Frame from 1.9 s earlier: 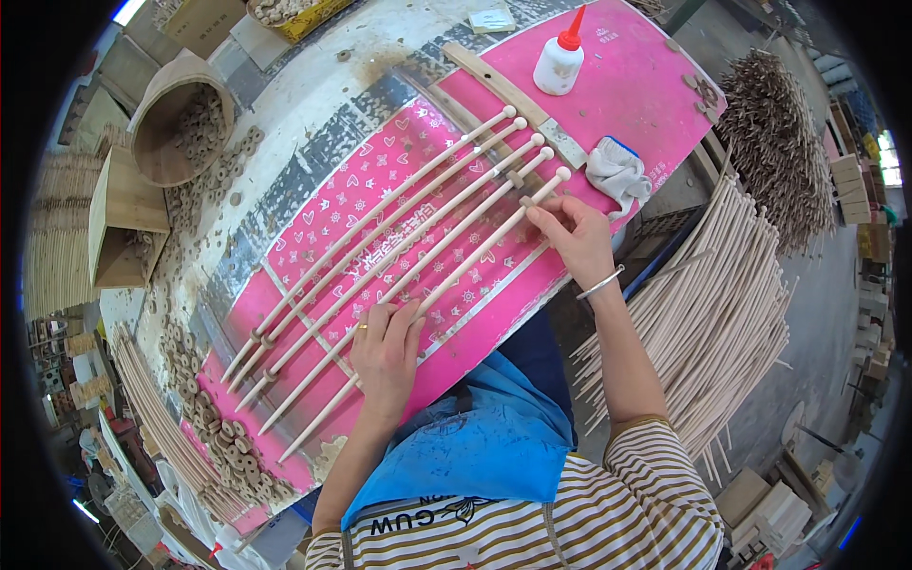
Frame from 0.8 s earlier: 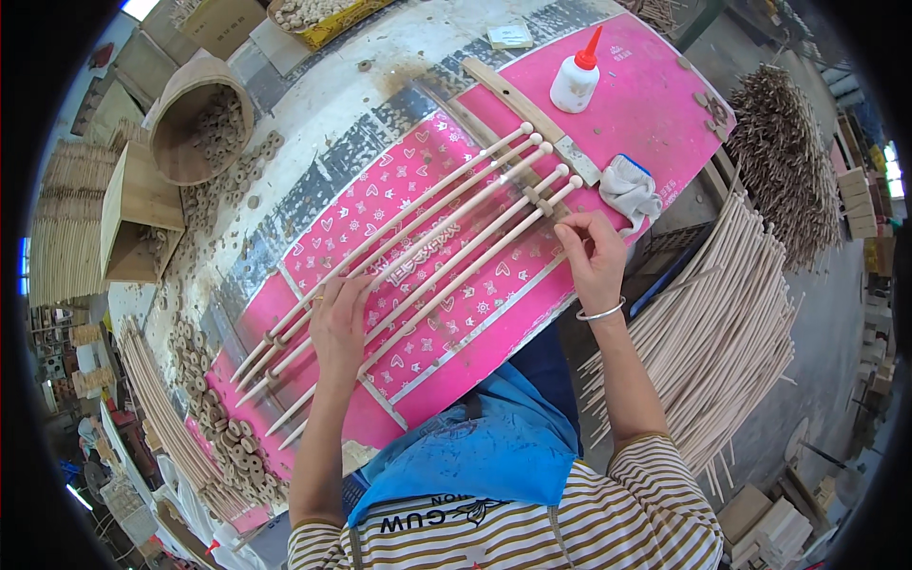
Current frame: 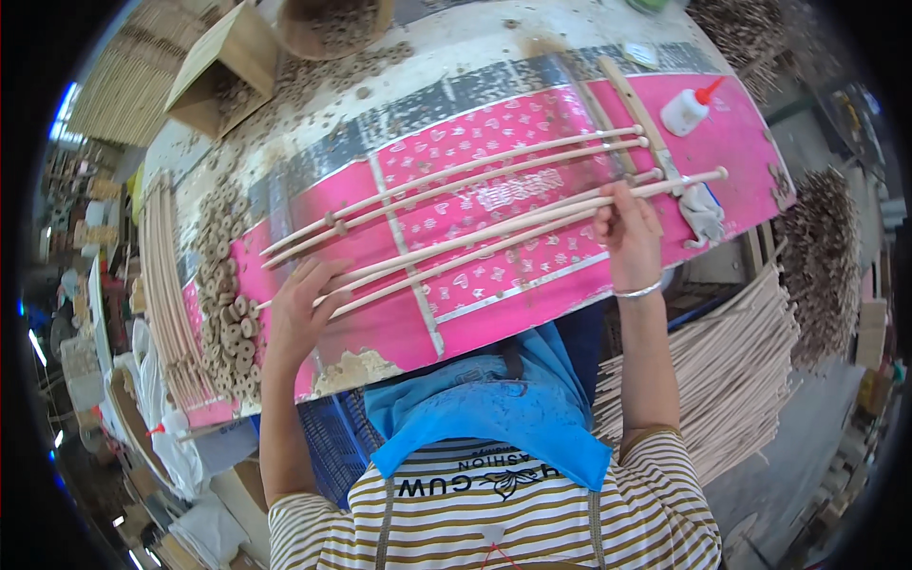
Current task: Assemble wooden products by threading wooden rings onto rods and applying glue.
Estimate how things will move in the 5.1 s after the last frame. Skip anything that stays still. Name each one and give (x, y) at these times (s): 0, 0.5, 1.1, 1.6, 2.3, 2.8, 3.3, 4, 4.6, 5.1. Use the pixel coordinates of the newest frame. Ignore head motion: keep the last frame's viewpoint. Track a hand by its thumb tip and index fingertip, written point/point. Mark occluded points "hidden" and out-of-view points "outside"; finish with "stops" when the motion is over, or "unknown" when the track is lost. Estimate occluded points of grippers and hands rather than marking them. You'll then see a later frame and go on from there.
wooden rod with ball end: (477, 237) (474, 246) (473, 253) (467, 258) (463, 247) (478, 219) (459, 229) stops
wooden rod with ball end: (435, 191) (435, 191) (435, 191) (435, 191) (435, 191) (435, 191) (435, 191) (457, 226) (471, 227) (461, 246)
small brown wooden ring: (391, 270) (480, 250) (558, 204) (576, 200) (600, 188) (625, 162) stops
small brown wooden ring: (341, 228) (341, 228) (341, 228) (341, 228) (341, 228) (341, 228) (341, 228) (304, 290) (335, 282) (464, 246)
left hand: (344, 299)/(341, 266) (478, 269)/(470, 210) (439, 281)/(441, 225) (441, 277)/(450, 251) (458, 248)/(472, 226) (502, 209)/(519, 190) (482, 204)/(495, 173) (412, 248)/(423, 211) (343, 293)/(349, 262) (456, 255)/(455, 198)
right hand: (627, 186)/(603, 190) (506, 223)/(485, 230) (556, 214)/(543, 199) (574, 207)/(563, 195) (595, 197)/(589, 195) (653, 196)/(647, 193) (654, 209)/(649, 204) (558, 177)/(534, 185) (569, 179)/(547, 189) (483, 240)/(470, 227)

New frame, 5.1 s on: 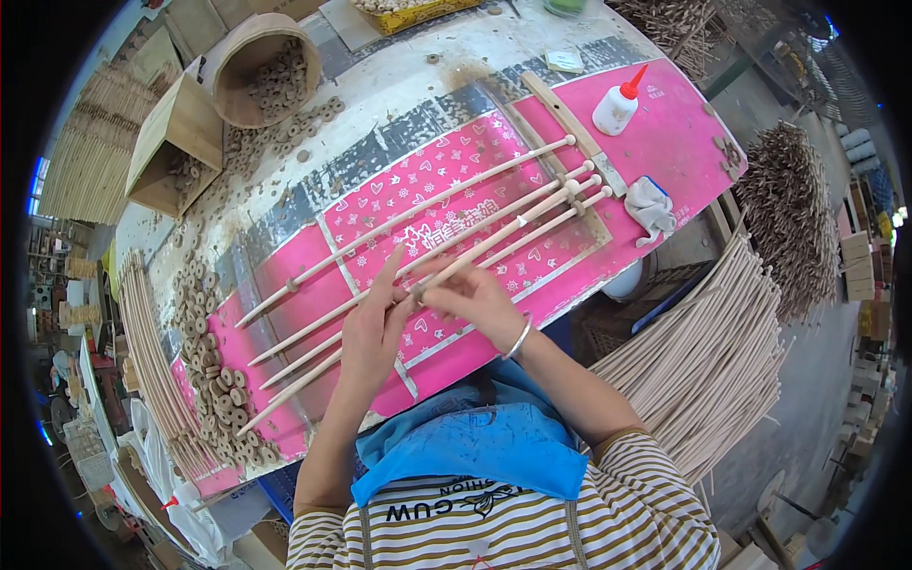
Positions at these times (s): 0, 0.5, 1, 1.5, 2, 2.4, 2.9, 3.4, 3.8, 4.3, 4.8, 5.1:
wooden rod with ball end: (423, 286) (411, 296) (408, 301) (408, 298) (420, 263) (441, 237) (448, 232) (408, 255) stops
wooden rod with ball end: (392, 221) (392, 221) (392, 221) (392, 221) (392, 221) (392, 221) (392, 221) (391, 223) (396, 254) (401, 260) (401, 286) (393, 292)
small brown wooden ring: (418, 292) (483, 231) (497, 233) (503, 226) (532, 188) (555, 168) stops
small brown wooden ring: (292, 285) (292, 285) (292, 285) (292, 285) (292, 285) (292, 285) (292, 285) (292, 285) (258, 355) (296, 337) (398, 288) (453, 232)
left hand: (410, 303)/(398, 249) (385, 321)/(378, 273) (387, 319)/(383, 276) (393, 312)/(392, 276) (421, 255)/(428, 238) (458, 224)/(462, 211) (451, 226)/(455, 204) (360, 242)/(369, 219) (327, 308)/(318, 274) (295, 351)/(291, 319) (375, 309)/(359, 259) (360, 328)/(353, 285)
right hand: (431, 285)/(419, 274) (489, 238)/(478, 225) (499, 236)/(489, 224) (508, 235)/(500, 225) (552, 198)/(551, 211) (591, 202)/(583, 206) (587, 206)/(577, 208) (530, 219)/(521, 221) (455, 200)/(437, 216) (457, 206)/(437, 223) (399, 285)/(386, 275) (452, 240)/(440, 224)

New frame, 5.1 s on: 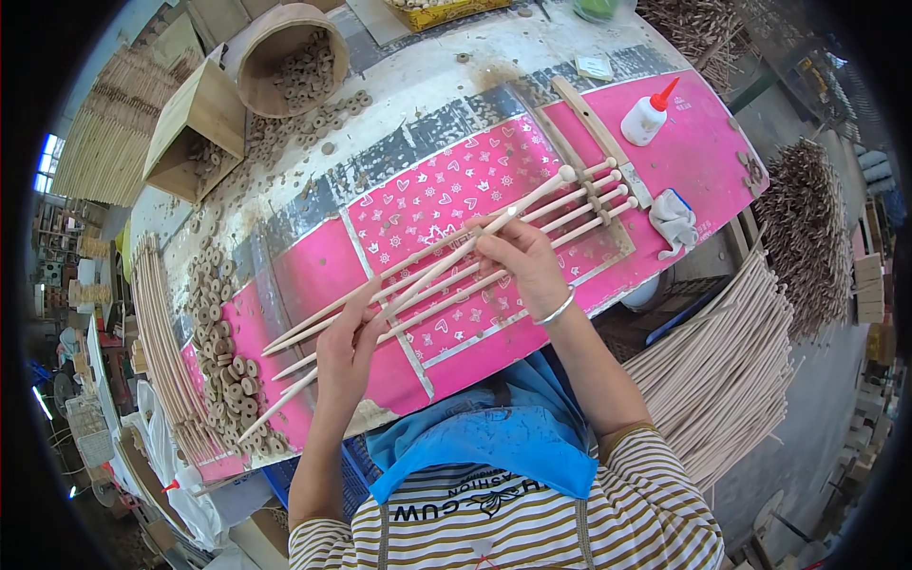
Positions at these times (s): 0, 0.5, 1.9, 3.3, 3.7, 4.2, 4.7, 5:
wooden rod with ball end: (413, 291) (408, 294) (444, 222) (439, 228) (285, 317) stops
white glue bottle with red nozzle: (644, 120) (644, 120) (644, 120) (644, 120) (656, 124) (546, 108) (312, 295) (310, 294)
small brown wooden ring: (477, 234) (501, 222) (571, 170) (574, 168) hidden hidden hidden hidden
left hand: (381, 326)/(375, 282) (375, 329)/(378, 303) (449, 219)/(456, 206) (452, 221)/(458, 209) (459, 247)/(449, 209) (441, 267)/(411, 233) (445, 267)/(429, 243) (447, 266)/(433, 240)
right hand: (479, 243)/(466, 226) (506, 220)/(496, 219) (622, 202)/(606, 207) (574, 166)/(571, 160) (663, 139)/(676, 126) (547, 136)/(549, 106) (344, 293)/(317, 265) (340, 293)/(316, 265)

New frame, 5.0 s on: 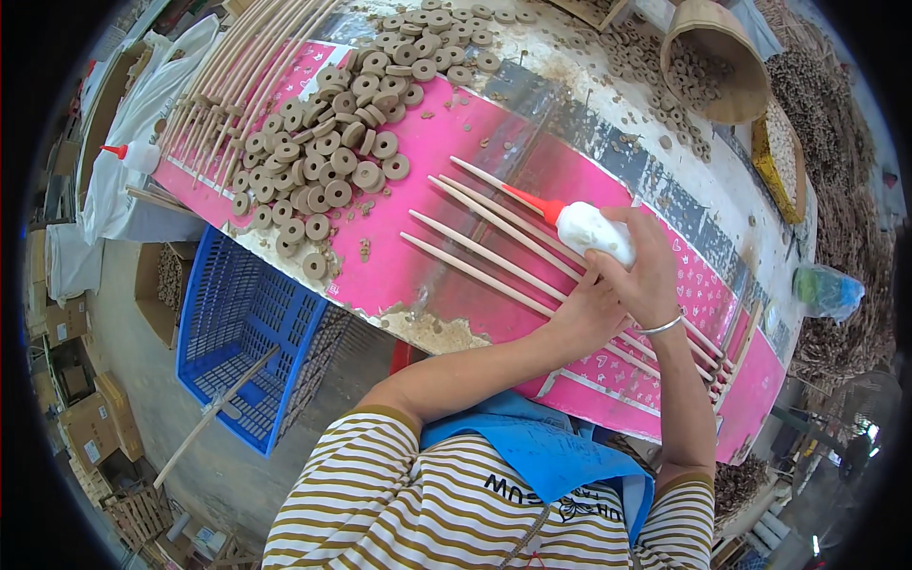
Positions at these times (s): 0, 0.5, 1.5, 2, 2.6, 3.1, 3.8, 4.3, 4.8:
white glue bottle with red nozzle: (590, 231) (581, 225) (576, 239) (573, 244) (569, 251) (551, 268) (544, 280) (541, 289) (762, 348)
left hand: (629, 318)/(637, 290) (627, 321)/(637, 292) (625, 316)/(640, 283) (623, 318)/(638, 286) (624, 316)/(639, 285) (627, 317)/(637, 283) (629, 323)/(637, 297) (615, 327)/(622, 306) (612, 308)/(636, 274)
right hand: (593, 256)/(609, 216) (584, 248)/(602, 211) (583, 261)/(596, 222) (579, 267)/(591, 229) (577, 274)/(589, 236) (557, 294)/(568, 250) (551, 307)/(560, 260) (537, 313)/(541, 265) (751, 349)/(762, 342)

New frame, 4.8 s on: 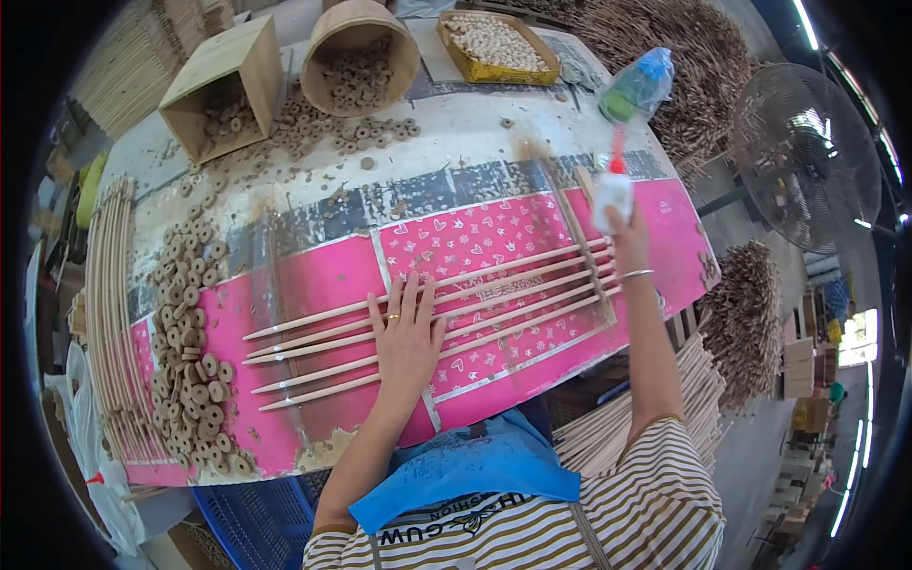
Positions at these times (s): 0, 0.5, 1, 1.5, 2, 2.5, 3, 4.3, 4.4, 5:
wooden rod with ball end: (436, 285) (436, 285) (436, 285) (436, 285) (395, 281) (397, 277) (392, 265) (401, 268) (396, 268) (402, 263)
white glue bottle with red nozzle: (613, 198) (630, 204) stops
brown wooden ring: hidden hidden hidden (218, 218) (217, 324) (227, 315) (253, 304) (275, 298) stops
left hand: (440, 317)/(428, 279) (446, 315)/(430, 276) (231, 196)/(227, 177) (230, 218)/(227, 208) (216, 327)/(219, 312) (221, 316)/(222, 300) (248, 299)/(209, 293) (270, 313)/(265, 289) (274, 313)/(268, 290) (276, 309)/(270, 283)
right hand: (603, 211)/(610, 193) (622, 212)/(637, 198) (541, 231)/(536, 224) (492, 276)/(486, 264) (485, 266)/(482, 262) (480, 261)/(477, 257) (467, 248)/(469, 242) (454, 253)/(458, 250) stops

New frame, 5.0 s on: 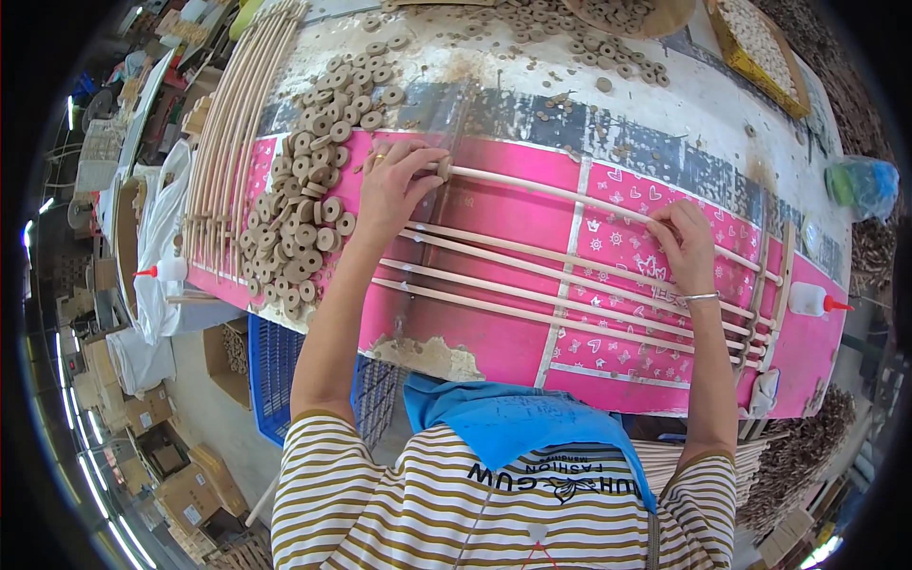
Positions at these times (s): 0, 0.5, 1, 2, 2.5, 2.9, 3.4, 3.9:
wooden rod with ball end: (570, 259) (569, 257) (571, 249) (571, 228) (607, 230) (606, 227) (576, 223) (578, 217)
brown wooden ring: hidden hidden (371, 116) (396, 186) (395, 185) (413, 181) (430, 197) (440, 192)
left hand: (436, 183)/(441, 154) (343, 165)/(341, 140) (366, 133)/(370, 108) (390, 188)/(399, 188) (386, 187)/(396, 182) (372, 190)/(370, 188) (425, 211)/(428, 184) (433, 204)/(436, 176)
right hand: (650, 229)/(657, 220) (639, 285)/(643, 272) (649, 277)/(649, 269) (646, 252)/(648, 247) (639, 242)/(643, 239) (640, 242)/(644, 240) (645, 249)/(650, 240) (647, 240)/(653, 235)

